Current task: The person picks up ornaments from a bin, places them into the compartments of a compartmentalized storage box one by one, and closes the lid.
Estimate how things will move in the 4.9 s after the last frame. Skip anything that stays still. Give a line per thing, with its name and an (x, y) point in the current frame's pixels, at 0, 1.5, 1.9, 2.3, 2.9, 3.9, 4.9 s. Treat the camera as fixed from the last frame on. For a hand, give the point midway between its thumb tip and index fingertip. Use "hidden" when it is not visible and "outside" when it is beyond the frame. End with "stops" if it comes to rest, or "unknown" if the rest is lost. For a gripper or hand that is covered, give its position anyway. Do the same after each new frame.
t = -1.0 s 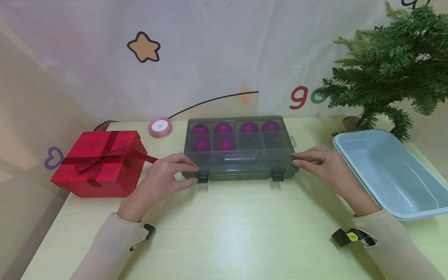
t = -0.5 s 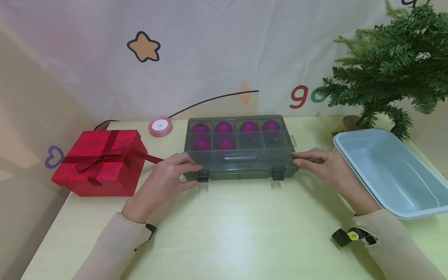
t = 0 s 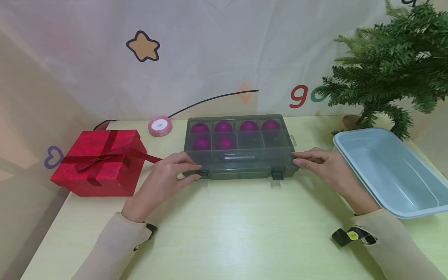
left hand: (204, 172) (199, 165) (192, 159) stops
right hand: (293, 157) (293, 158) (293, 158) (292, 158) (291, 161) (281, 172) (280, 167)

